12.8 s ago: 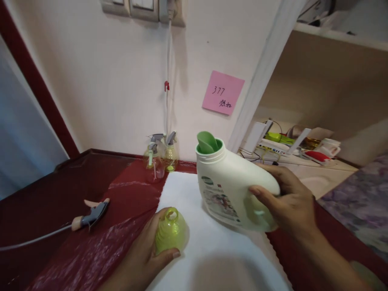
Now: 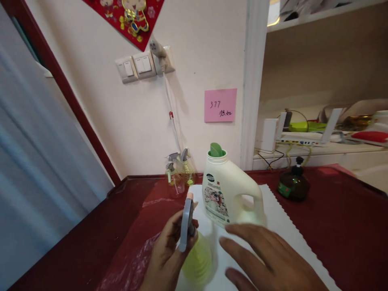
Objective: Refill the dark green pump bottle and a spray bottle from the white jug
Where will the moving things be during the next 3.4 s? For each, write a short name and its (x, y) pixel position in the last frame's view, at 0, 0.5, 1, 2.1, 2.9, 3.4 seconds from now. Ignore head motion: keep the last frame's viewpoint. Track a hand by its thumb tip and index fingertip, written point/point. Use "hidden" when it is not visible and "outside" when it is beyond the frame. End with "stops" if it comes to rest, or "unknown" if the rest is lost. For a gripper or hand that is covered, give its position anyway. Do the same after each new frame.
left hand: (195, 232)/(191, 210) (196, 245)/(191, 217) (197, 248)/(194, 224) (205, 241)/(193, 236) (201, 243)/(196, 232) (203, 245)/(193, 233)

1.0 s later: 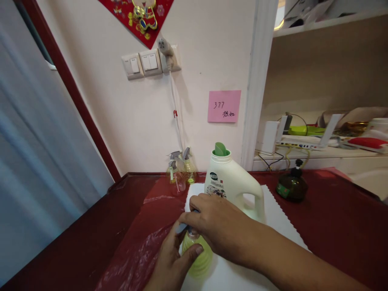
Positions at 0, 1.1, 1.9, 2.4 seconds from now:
left hand: (201, 243)/(197, 221) (209, 236)/(197, 231) (205, 238)/(199, 228) (207, 240)/(196, 229)

